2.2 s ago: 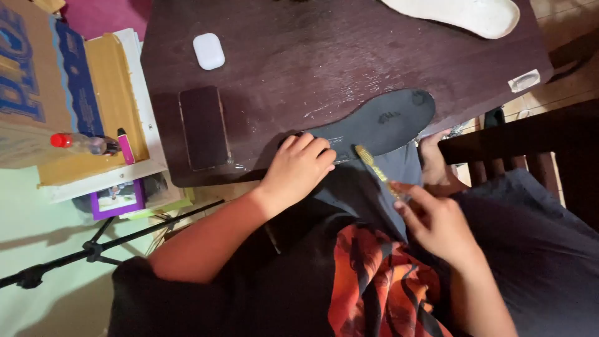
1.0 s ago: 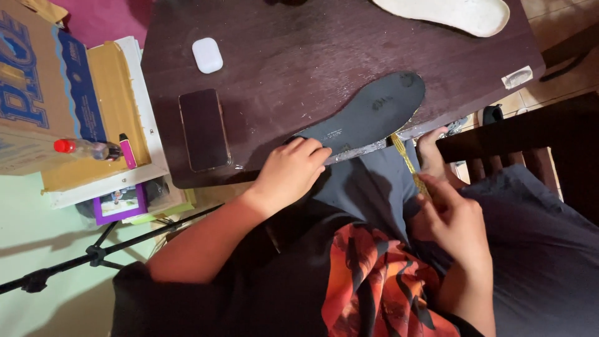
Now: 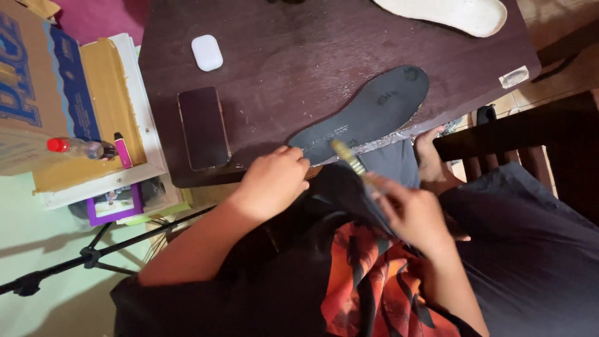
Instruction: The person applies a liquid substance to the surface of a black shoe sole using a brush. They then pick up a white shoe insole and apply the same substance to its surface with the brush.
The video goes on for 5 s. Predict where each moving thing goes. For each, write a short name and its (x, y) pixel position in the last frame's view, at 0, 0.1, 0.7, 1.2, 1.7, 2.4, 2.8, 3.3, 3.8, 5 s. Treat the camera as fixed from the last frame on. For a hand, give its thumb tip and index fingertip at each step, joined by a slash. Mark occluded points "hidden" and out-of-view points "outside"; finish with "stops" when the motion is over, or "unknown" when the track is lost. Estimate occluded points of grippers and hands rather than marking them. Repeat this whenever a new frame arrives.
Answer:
yellow toothbrush: (358, 168) (380, 150) (372, 151) (327, 185) (323, 173) (338, 155) (379, 152) (347, 174) (338, 177) (381, 128)
left hand: (306, 189)/(300, 173) (301, 200)/(300, 174) (304, 194)/(304, 173) (294, 203)/(300, 168) (290, 204)/(296, 171) (290, 206)/(296, 171) (293, 205)/(296, 173) (299, 201)/(301, 169) stops
right hand: (379, 200)/(376, 181) (390, 187)/(388, 164) (383, 185)/(381, 166) (346, 214)/(336, 195) (338, 199)/(330, 183) (355, 185)/(348, 169) (391, 186)/(388, 164) (365, 202)/(359, 189) (360, 203)/(352, 191) (394, 158)/(389, 139)

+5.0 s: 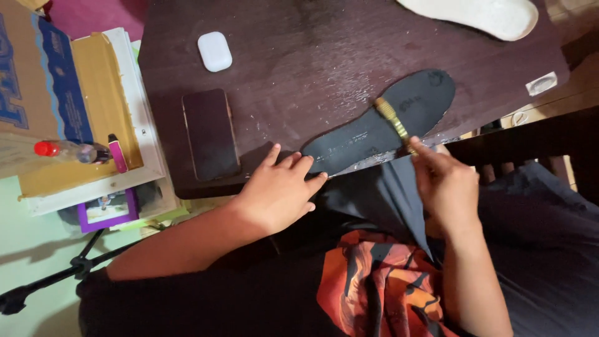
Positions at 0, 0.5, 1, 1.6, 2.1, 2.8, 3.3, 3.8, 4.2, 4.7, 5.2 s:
yellow toothbrush: (401, 129) (420, 112) (419, 123) (467, 120) (474, 125) (411, 134) (419, 118) (412, 118) (396, 123) (352, 154) (389, 143)
right hand: (415, 162)/(409, 141) (446, 144)/(430, 139) (435, 153)/(432, 134) (480, 149)/(478, 134) (491, 158)/(487, 138) (437, 162)/(424, 146) (436, 146)/(432, 129) (430, 145)/(425, 126) (420, 157)/(410, 142) (380, 179)/(366, 164) (413, 171)/(407, 159)

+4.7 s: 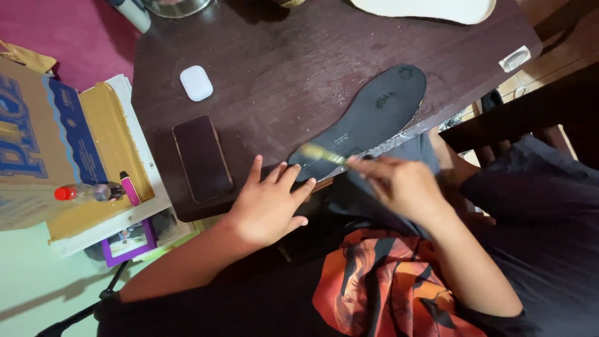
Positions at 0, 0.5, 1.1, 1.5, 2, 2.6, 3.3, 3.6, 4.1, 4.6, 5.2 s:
yellow toothbrush: (335, 158) (368, 143) (334, 179) (352, 165) (428, 111) (428, 108) (408, 128) (415, 123) (431, 128) (422, 143) (437, 130)
left hand: (305, 221)/(310, 183) (302, 224)/(310, 190) (302, 225)/(303, 197) (303, 224)/(301, 194) (303, 223)/(299, 188) (304, 222)/(300, 187) (305, 222)/(302, 186) stops
right hand: (365, 179)/(349, 166) (395, 167)/(388, 156) (378, 189)/(355, 172) (388, 181)/(369, 161) (451, 158)/(444, 126) (449, 137)/(444, 120) (440, 159)/(429, 145) (439, 151)/(430, 135) (459, 155)/(446, 138) (448, 170)/(437, 153) (465, 149)/(454, 134)

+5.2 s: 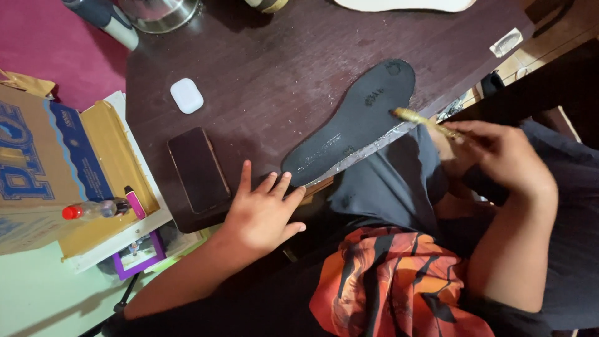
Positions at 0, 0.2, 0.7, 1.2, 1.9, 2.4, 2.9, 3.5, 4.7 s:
yellow toothbrush: (430, 124) (396, 142) (410, 136) (387, 146) (354, 163) (358, 162) (334, 177) (410, 131) (380, 149)
left hand: (303, 226)/(300, 189) (304, 226)/(300, 189) (303, 226)/(299, 188) (302, 217)/(293, 189) (296, 223)/(294, 181) (291, 211)/(289, 185) (288, 213)/(285, 185) (297, 219)/(291, 182) (300, 216)/(301, 177)
right hand: (459, 141)/(447, 126) (425, 155)/(411, 141) (446, 150)/(431, 133) (417, 160)/(403, 147) (392, 176)/(371, 166) (393, 171)/(378, 162) (373, 182)/(350, 170) (445, 162)/(435, 126) (416, 163)/(399, 151)

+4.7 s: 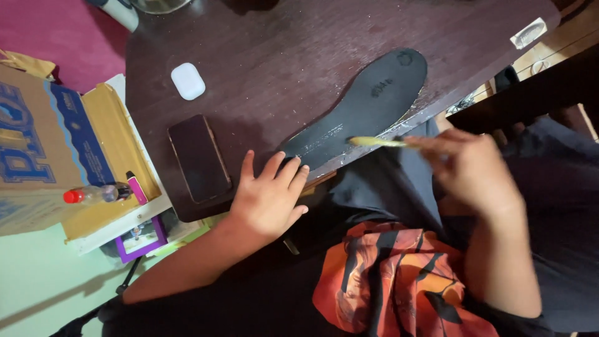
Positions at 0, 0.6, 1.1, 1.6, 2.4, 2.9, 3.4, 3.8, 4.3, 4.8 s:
yellow toothbrush: (387, 143) (328, 174) (359, 154) (386, 139) (440, 99) (445, 96) (443, 84) (386, 104) (396, 83) (389, 94)
left hand: (303, 209)/(305, 169) (316, 206)/(318, 149) (312, 213)/(316, 165) (311, 215)/(312, 167) (311, 215)/(312, 167) (314, 216)/(314, 168) (314, 217)/(314, 167) (309, 218)/(312, 170) stops
right hand: (425, 158)/(407, 146) (359, 181)/(343, 173) (393, 163)/(374, 150) (421, 147)/(407, 133) (472, 122)/(460, 104) (473, 119)/(467, 101) (466, 110)/(459, 90) (413, 135)/(403, 116) (415, 111)/(407, 97) (413, 122)/(402, 105)

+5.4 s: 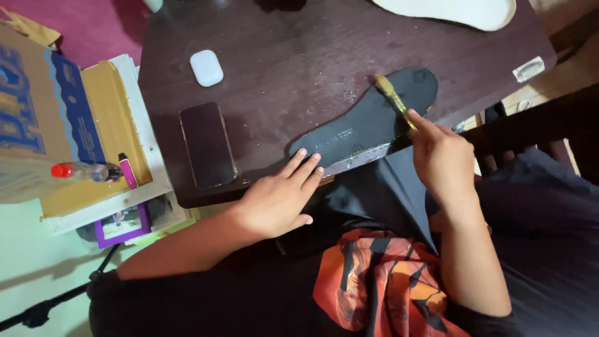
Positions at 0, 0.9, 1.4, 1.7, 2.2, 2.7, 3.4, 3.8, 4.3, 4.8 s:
yellow toothbrush: (399, 105) (338, 142) (348, 138) (371, 124) (372, 122) (390, 109) (467, 100) (451, 81) (441, 82) (452, 93)
right hand: (416, 134)/(411, 115) (367, 170)/(352, 153) (377, 165)/(363, 148) (393, 153)/(385, 136) (397, 145)/(391, 137) (411, 130)/(406, 125) (482, 132)/(480, 111) (463, 109)/(463, 92) (455, 108)/(454, 91) (462, 122)/(463, 106)

